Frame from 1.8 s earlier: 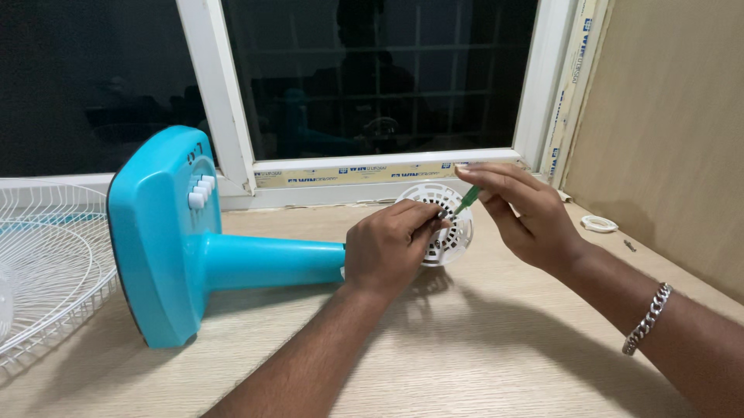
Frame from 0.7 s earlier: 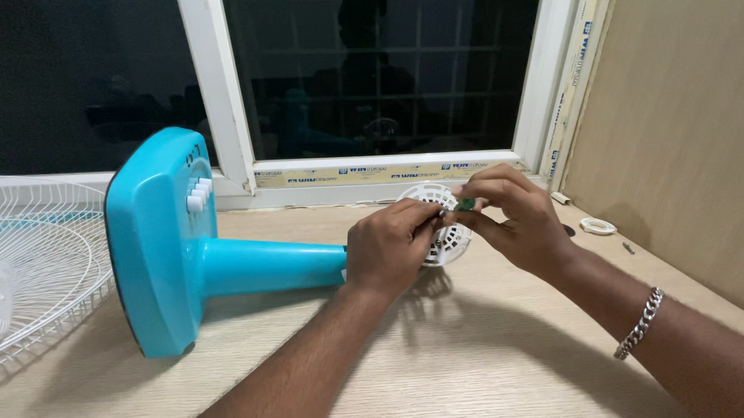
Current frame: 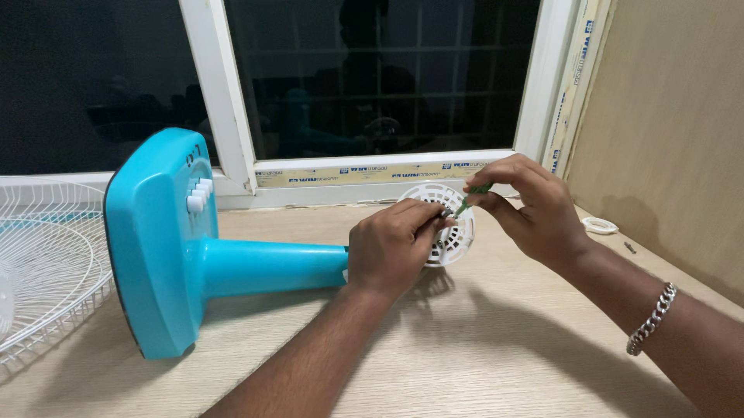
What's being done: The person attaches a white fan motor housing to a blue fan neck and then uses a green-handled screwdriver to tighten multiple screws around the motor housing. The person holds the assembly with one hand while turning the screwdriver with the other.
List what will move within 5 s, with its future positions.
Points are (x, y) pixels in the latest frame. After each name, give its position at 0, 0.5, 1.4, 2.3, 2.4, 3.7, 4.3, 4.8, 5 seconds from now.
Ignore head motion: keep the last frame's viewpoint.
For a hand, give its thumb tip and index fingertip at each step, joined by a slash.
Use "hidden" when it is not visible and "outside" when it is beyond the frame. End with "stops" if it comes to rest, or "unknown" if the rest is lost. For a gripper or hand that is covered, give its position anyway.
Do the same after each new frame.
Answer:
green-handled screwdriver: (468, 200) (484, 197) (533, 232) (534, 236) (534, 238) (531, 239) (522, 218) (532, 196) (517, 192)
small metal screw: hidden hidden hidden (511, 251) (510, 251) (515, 253) (502, 229) (496, 174) (468, 167)
left hand: (446, 220)/(439, 213) (436, 211)/(429, 204) (455, 231)/(449, 218) (459, 270)/(458, 241) (447, 268)/(441, 221) (427, 269)/(418, 208) (423, 267)/(413, 205) (415, 262)/(404, 205) (413, 261)/(402, 205)
right hand: (473, 202)/(477, 183) (474, 213)/(483, 167) (514, 240)/(519, 241) (513, 250)/(519, 245) (513, 252)/(512, 247) (516, 251)/(527, 251) (501, 226)/(502, 230) (508, 176)/(499, 176) (481, 181)/(472, 161)

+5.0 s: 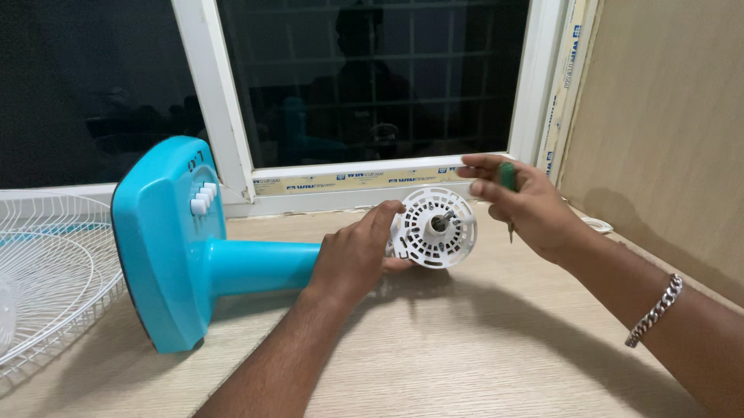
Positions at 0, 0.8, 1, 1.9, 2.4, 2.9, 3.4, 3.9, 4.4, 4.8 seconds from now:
green-handled screwdriver: (509, 192) (454, 217) (453, 216) (457, 219) (461, 221) (461, 223) (457, 224) stops
small metal screw: (460, 168) (414, 215) (414, 215) (417, 213) (424, 216) (425, 229) (421, 236) stops
right hand: (473, 182)/(465, 163) (426, 229)/(416, 214) (426, 225)/(415, 214) (428, 226)/(420, 214) (434, 228)/(426, 215) (432, 241)/(434, 230) (431, 244)/(433, 235) (431, 246)/(432, 238) stops

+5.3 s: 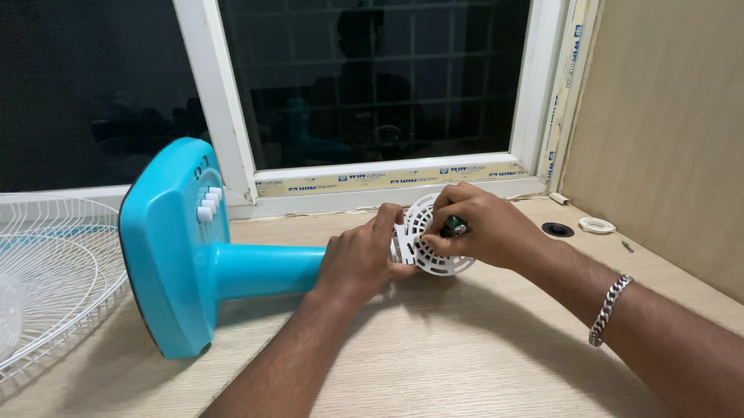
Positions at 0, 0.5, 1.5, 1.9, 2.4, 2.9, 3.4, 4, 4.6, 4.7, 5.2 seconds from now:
green-handled screwdriver: (456, 225) (487, 203) (447, 191) (446, 198) (446, 197) (446, 198) (443, 200) stops
right hand: (430, 247)/(433, 233) (445, 227)/(445, 203) (450, 184)/(441, 189) (444, 203)/(446, 191) (443, 207)/(442, 193) (444, 207)/(440, 190) (439, 214)/(438, 196) (439, 214)/(438, 193) (441, 212)/(438, 191) (440, 212)/(438, 190) (436, 217)/(430, 170)

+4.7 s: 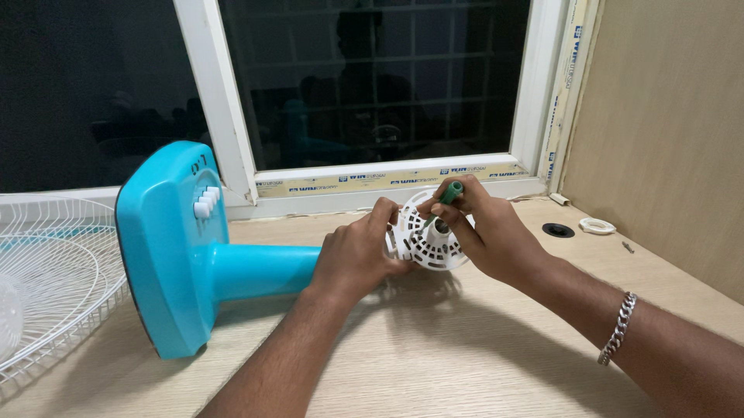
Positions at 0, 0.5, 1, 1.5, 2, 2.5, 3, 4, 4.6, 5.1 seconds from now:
green-handled screwdriver: (444, 200) (441, 203) (437, 215) (429, 214) (442, 207) (433, 216) (432, 210) (432, 215) stops
right hand: (440, 213)/(438, 192) (436, 219)/(430, 172) (434, 230)/(419, 197) (436, 220)/(416, 193) (433, 217)/(421, 192) (439, 231)/(421, 197) (436, 226)/(421, 191) (444, 221)/(426, 194) (423, 242)/(413, 205) (435, 232)/(420, 199)

